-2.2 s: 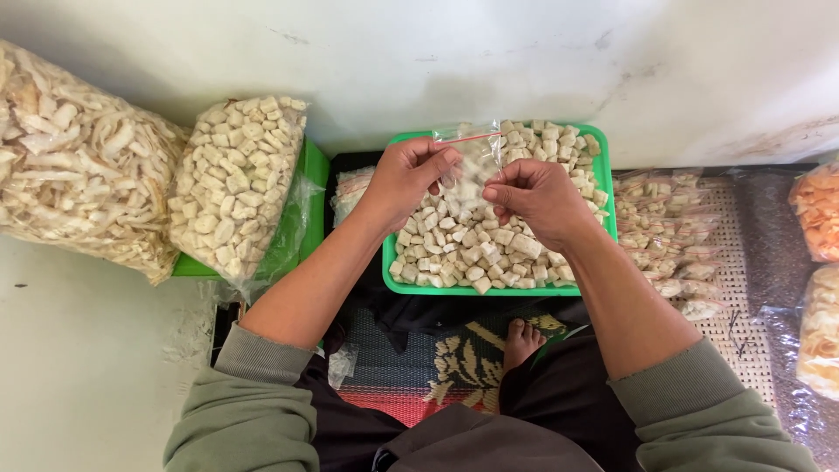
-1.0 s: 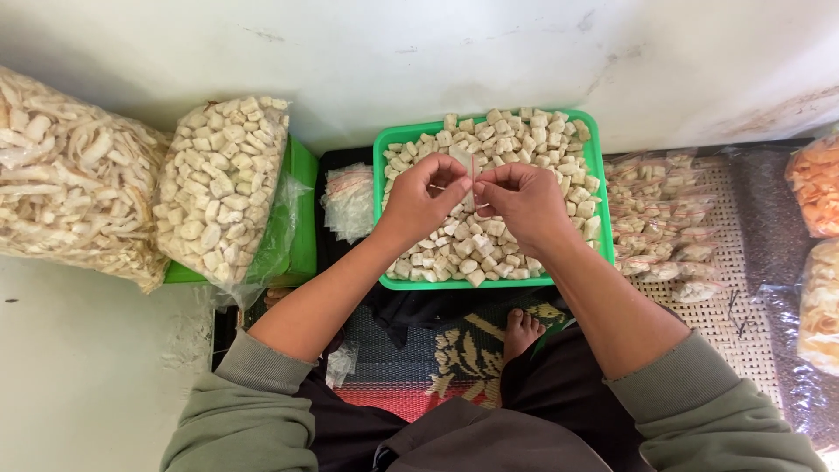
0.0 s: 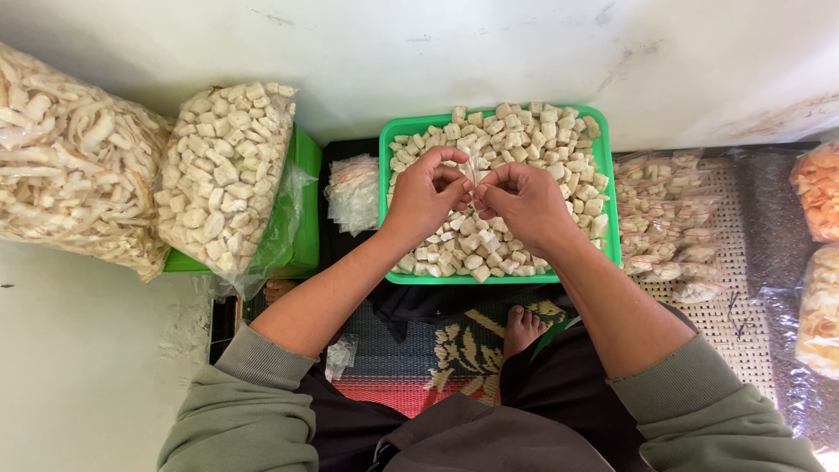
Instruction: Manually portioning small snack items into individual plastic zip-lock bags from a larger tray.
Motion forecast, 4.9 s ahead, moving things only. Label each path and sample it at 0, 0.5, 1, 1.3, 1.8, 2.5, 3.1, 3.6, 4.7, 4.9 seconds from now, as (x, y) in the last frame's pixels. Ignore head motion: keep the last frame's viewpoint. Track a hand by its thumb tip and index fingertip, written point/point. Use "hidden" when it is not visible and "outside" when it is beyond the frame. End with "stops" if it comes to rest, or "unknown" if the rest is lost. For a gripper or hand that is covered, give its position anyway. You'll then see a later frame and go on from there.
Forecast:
small clear zip-lock bag with red stripe: (472, 177) (475, 183) (476, 198) (471, 191) (474, 206) (466, 197) (459, 197) (465, 198) (495, 181) (497, 186)
cream-colored snack cube: hidden hidden hidden hidden hidden hidden (520, 221) (504, 195) (504, 190) (495, 198)
left hand: (466, 182)/(465, 163) (472, 200)/(470, 171) (478, 229)/(489, 154) (456, 209)/(473, 162) (478, 226)/(485, 172) (474, 215)/(466, 180) (469, 213)/(459, 180) (474, 219)/(471, 181) (475, 189)/(487, 180) (480, 192)/(488, 190)
right hand: (483, 191)/(484, 190) (498, 186)/(479, 190) (477, 200)/(484, 186) (474, 201)/(483, 186) (471, 213)/(477, 199) (545, 195)/(533, 186) (507, 229)/(513, 208) (511, 215)/(515, 189) (513, 191)/(519, 176) (513, 193)/(516, 181)

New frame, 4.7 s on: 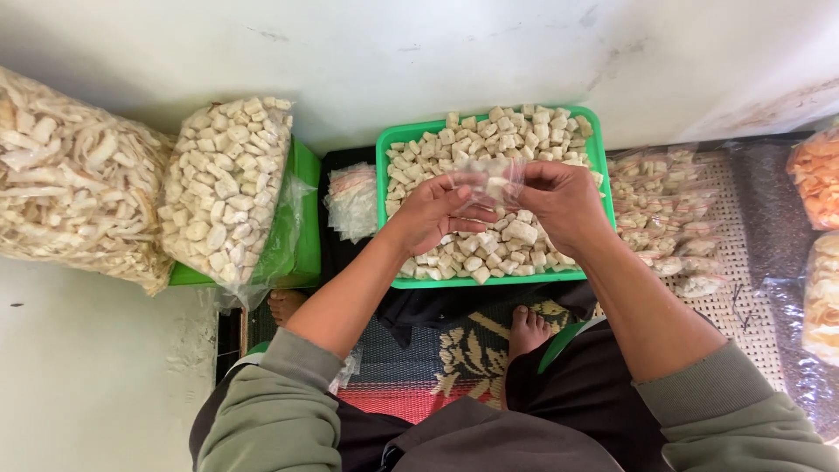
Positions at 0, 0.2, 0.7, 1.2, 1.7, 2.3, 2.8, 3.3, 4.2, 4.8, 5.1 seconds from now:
small clear zip-lock bag with red stripe: (488, 181) (490, 185) (492, 188) (491, 192) (488, 191) (477, 179) (455, 171) (454, 171) (448, 166) (444, 158) (445, 158)
cream-colored snack cube: (497, 189) (489, 197) (477, 197) (469, 201) (464, 201) hidden hidden hidden hidden hidden hidden
left hand: (469, 190)/(480, 180) (475, 192)/(482, 191) (472, 186)/(481, 180) (467, 182)/(472, 179) (468, 175)/(472, 180) (457, 183)/(454, 172) (436, 176)/(432, 167) (432, 177)/(427, 168) (429, 172)/(423, 164) (426, 168)/(420, 161) (425, 166)/(419, 159)
right hand: (506, 190)/(511, 175) (506, 192)/(509, 180) (521, 204)/(500, 204) (522, 209)/(490, 204) (520, 211)/(484, 196) (538, 187)/(512, 171) (465, 224)/(470, 220) (464, 230)/(477, 219) (475, 220)/(476, 221) (509, 182)/(503, 172) (507, 197)/(498, 185)

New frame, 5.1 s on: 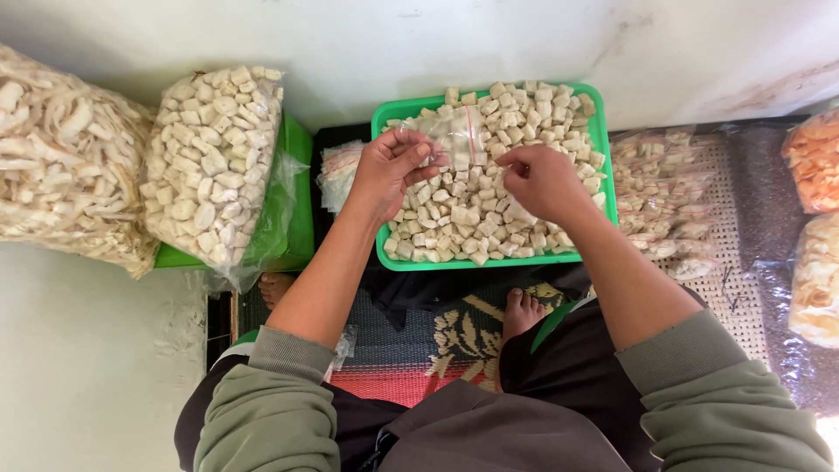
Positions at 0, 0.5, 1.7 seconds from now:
right hand: (510, 181)/(501, 168) (476, 218)/(478, 210) (489, 226)/(477, 213)

